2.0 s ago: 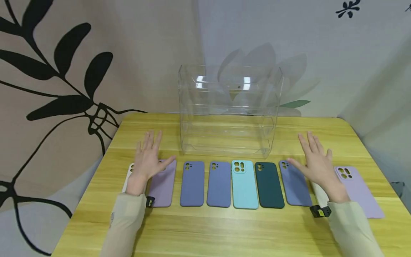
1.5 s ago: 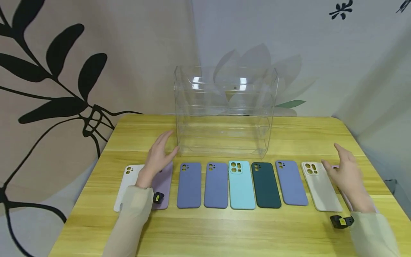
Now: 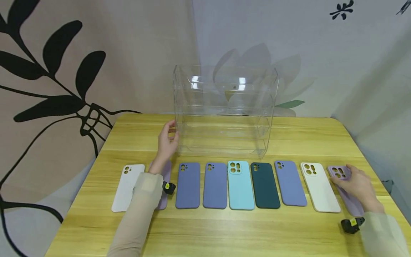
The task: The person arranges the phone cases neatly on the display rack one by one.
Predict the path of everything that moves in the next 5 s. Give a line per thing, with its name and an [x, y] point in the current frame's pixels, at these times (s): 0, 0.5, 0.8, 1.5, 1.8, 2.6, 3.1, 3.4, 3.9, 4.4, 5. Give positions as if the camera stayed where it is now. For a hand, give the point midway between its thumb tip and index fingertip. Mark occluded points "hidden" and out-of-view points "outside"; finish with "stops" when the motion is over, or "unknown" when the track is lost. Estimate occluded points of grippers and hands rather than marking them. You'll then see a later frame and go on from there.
lilac phone case with large camera cutouts: [349, 190] [348, 190] [350, 189] [348, 179] [343, 174] [320, 159] [306, 153] [297, 150] [276, 144] [253, 139] [224, 125]
right hand: [336, 172] [336, 172] [338, 170] [338, 157] [334, 153] [313, 141] [297, 135] [290, 133] [268, 129] [244, 123] [217, 108]

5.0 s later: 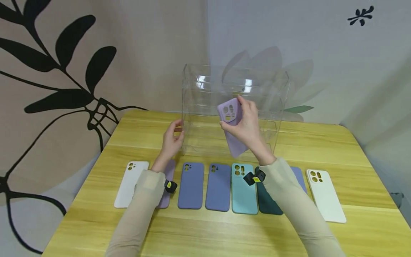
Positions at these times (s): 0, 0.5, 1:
lilac phone case with large camera cutouts: [234, 128] [213, 99] [209, 80]
right hand: [226, 109] [208, 81] [206, 60]

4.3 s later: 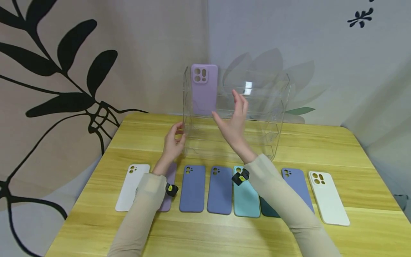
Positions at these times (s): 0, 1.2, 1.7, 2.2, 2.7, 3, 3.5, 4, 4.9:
cream white phone case with large camera cutouts: [329, 198] [329, 198] [329, 198] [329, 198] [329, 198] [329, 198] [330, 198] [329, 198] [328, 182]
right hand: [219, 101] [250, 136] [267, 147] [292, 157] [315, 168] [320, 173] [320, 178] [318, 179] [321, 162]

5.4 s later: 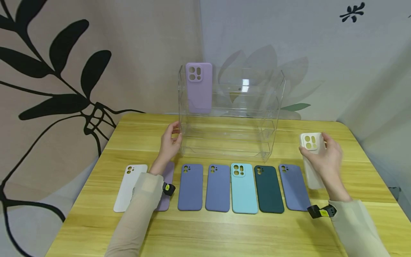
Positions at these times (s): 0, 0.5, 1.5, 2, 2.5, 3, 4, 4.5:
cream white phone case with large camera cutouts: [315, 161] [297, 148] [258, 120] [239, 102] [235, 79] [232, 80] [229, 87] [231, 88]
right hand: [309, 141] [291, 129] [252, 101] [235, 83] [235, 59] [232, 62] [227, 70] [229, 70]

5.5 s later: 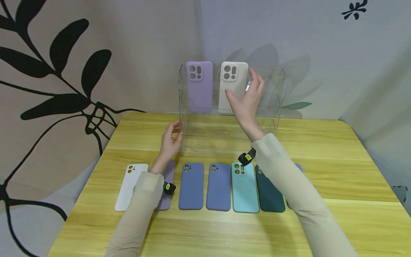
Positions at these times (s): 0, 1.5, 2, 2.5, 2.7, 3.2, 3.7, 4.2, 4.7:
periwinkle blue phone case: [295, 187] [295, 187] [295, 187] [296, 186] [296, 186] [295, 187] [297, 177] [293, 157] [279, 134]
right hand: [235, 79] [266, 147] [284, 160] [289, 169] [288, 169] [288, 170] [291, 159] [287, 139] [275, 115]

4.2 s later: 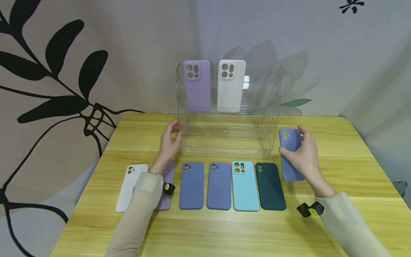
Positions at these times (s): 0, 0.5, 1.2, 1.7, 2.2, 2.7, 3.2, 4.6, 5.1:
periwinkle blue phone case: [292, 155] [277, 131] [262, 95] [267, 67] [263, 78] [262, 86] [261, 89] stops
right hand: [287, 136] [274, 113] [260, 75] [265, 48] [259, 61] [259, 70] [258, 73] [276, 88] [283, 101]

